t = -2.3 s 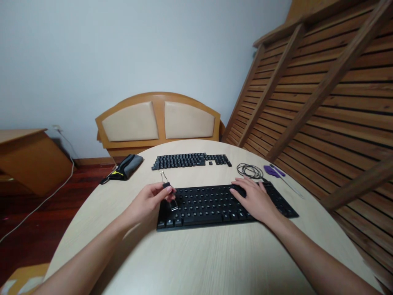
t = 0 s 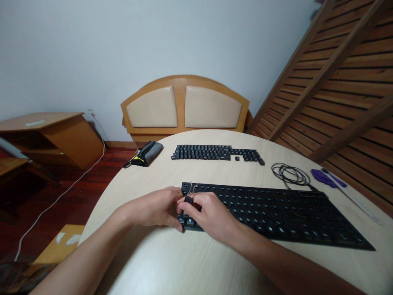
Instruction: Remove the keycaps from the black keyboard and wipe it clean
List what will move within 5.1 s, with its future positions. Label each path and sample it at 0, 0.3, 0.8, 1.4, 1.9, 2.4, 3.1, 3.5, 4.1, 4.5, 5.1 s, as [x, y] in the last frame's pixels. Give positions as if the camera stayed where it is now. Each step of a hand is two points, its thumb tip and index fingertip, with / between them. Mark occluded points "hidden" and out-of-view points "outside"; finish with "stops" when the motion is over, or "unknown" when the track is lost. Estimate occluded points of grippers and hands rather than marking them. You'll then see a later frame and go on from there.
wire keycap puller with black grip: [189, 201] [185, 202] [186, 202] [193, 194] [200, 186] [205, 183] [207, 180] [207, 181] [206, 183] [209, 182] [206, 189]
small black keycap: [181, 220] [181, 220] [181, 220] [183, 217] [189, 200] [192, 195] [174, 166] [175, 161] stops
left hand: [184, 231]/[183, 215] [181, 233]/[183, 212] [181, 232]/[184, 217] [182, 225]/[183, 213] [192, 207]/[187, 200] [197, 199]/[194, 192] [173, 167]/[172, 164] [171, 163]/[173, 159] [175, 168]/[173, 163] [185, 232]/[183, 216] [185, 227]/[184, 214]
right hand: [181, 203]/[179, 213] [175, 211]/[175, 216] [177, 209]/[176, 218] [182, 201]/[179, 213] [190, 186]/[188, 195] [195, 183]/[196, 184] [199, 180]/[199, 184] [199, 180]/[199, 184] [198, 182]/[198, 186] [202, 176]/[200, 184] [197, 189]/[197, 192]

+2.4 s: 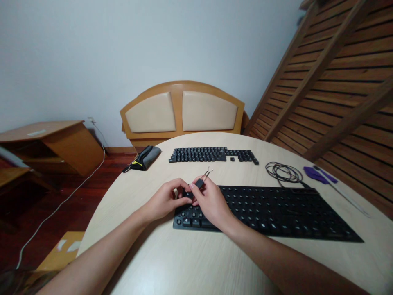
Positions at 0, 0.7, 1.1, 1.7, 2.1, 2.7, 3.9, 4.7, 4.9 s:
wire keycap puller with black grip: [200, 184] [202, 181] [202, 182] [201, 184] [204, 182] [201, 190] [195, 202] [192, 203] [191, 202]
small black keycap: [187, 195] [171, 168] [172, 164] stops
left hand: [192, 200]/[190, 193] [170, 170]/[169, 167] [169, 166]/[171, 163] [172, 171]/[171, 166] [181, 231]/[180, 217] [181, 227]/[181, 215] [189, 229]/[181, 213] [189, 228]/[187, 213] [190, 228]/[184, 216]
right hand: [191, 185]/[192, 186] [194, 181]/[194, 185] [194, 181]/[194, 185] [193, 183]/[193, 187] [196, 178]/[195, 185] [192, 189]/[192, 193] [187, 207]/[181, 207] [184, 211]/[179, 211] [185, 208]/[179, 212]

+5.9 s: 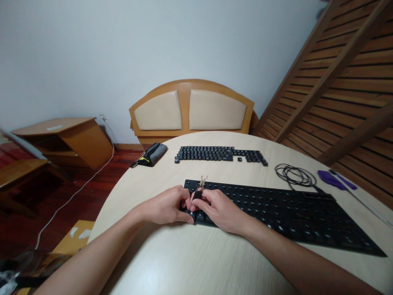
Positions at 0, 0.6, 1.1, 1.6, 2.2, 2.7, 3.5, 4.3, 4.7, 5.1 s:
wire keycap puller with black grip: [198, 195] [206, 183] [208, 182] [208, 182] [207, 184] [207, 184] [207, 185] [217, 181] [216, 180] [217, 185]
small black keycap: [192, 213] [195, 199] [196, 196] [190, 175] [182, 161] stops
left hand: [195, 222]/[190, 212] [197, 204]/[194, 198] [198, 200]/[196, 196] [191, 178]/[190, 175] [185, 163]/[186, 161] [182, 163]/[183, 160] [180, 163]/[182, 160] [195, 224]/[196, 211] [199, 229]/[200, 213] [201, 226]/[197, 215]
right hand: [192, 198]/[192, 209] [198, 186]/[197, 188] [198, 186]/[199, 185] [199, 185]/[199, 183] [199, 187]/[198, 185] [198, 188]/[198, 186] [197, 187]/[198, 187] [213, 170]/[210, 182] [211, 171]/[209, 183] [209, 181]/[208, 185]

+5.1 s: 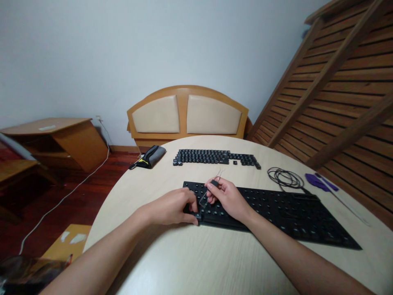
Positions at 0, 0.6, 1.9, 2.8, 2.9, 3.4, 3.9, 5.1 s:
wire keycap puller with black grip: [214, 185] [209, 193] [203, 203] [205, 198] [205, 197] [210, 189] [214, 184] [216, 181]
small black keycap: [198, 217] [198, 217] [198, 217] [198, 217] [199, 214] [203, 204] [204, 194] [181, 163]
left hand: [199, 225]/[195, 214] [199, 224]/[196, 214] [202, 227]/[200, 206] [202, 226]/[196, 213] [202, 226]/[196, 214] [202, 212]/[198, 204] [203, 208]/[203, 200] [186, 165]/[187, 163]
right hand: [207, 182]/[206, 186] [202, 196]/[200, 196] [196, 209]/[191, 208] [198, 204]/[194, 209] [199, 204]/[195, 208] [201, 194]/[200, 194] [206, 186]/[206, 185] [207, 184]/[208, 183]

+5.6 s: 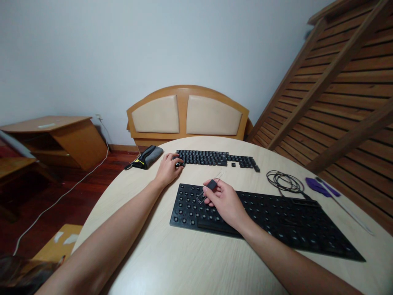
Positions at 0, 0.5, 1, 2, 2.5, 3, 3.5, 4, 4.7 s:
wire keycap puller with black grip: [212, 184] [212, 185] [215, 184] [253, 202] [251, 206] [249, 208] [240, 208] [238, 211] [243, 207]
black wired keyboard: [257, 217] [257, 217] [257, 217] [257, 217] [257, 217] [257, 217] [249, 220] [245, 222] [246, 222]
left hand: [182, 166]/[184, 164] [182, 166]/[184, 162] [194, 192]/[195, 191] [215, 231]/[216, 225] unknown
right hand: [202, 187]/[204, 187] [202, 187]/[204, 187] [207, 180]/[206, 187] [243, 203]/[242, 205] [241, 208]/[239, 209] [239, 212]/[238, 215] [231, 208]/[231, 218] [228, 213]/[231, 227] [232, 203]/[232, 219]

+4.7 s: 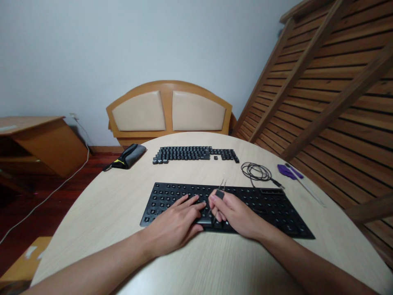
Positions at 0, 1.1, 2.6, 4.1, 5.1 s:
long black spacebar keycap: [199, 220] [182, 161] [184, 167] [182, 162] [181, 161]
left hand: [201, 227]/[201, 220] [183, 164]/[185, 161] [177, 167]/[181, 166] [176, 163]/[177, 161] [176, 163]/[176, 160]

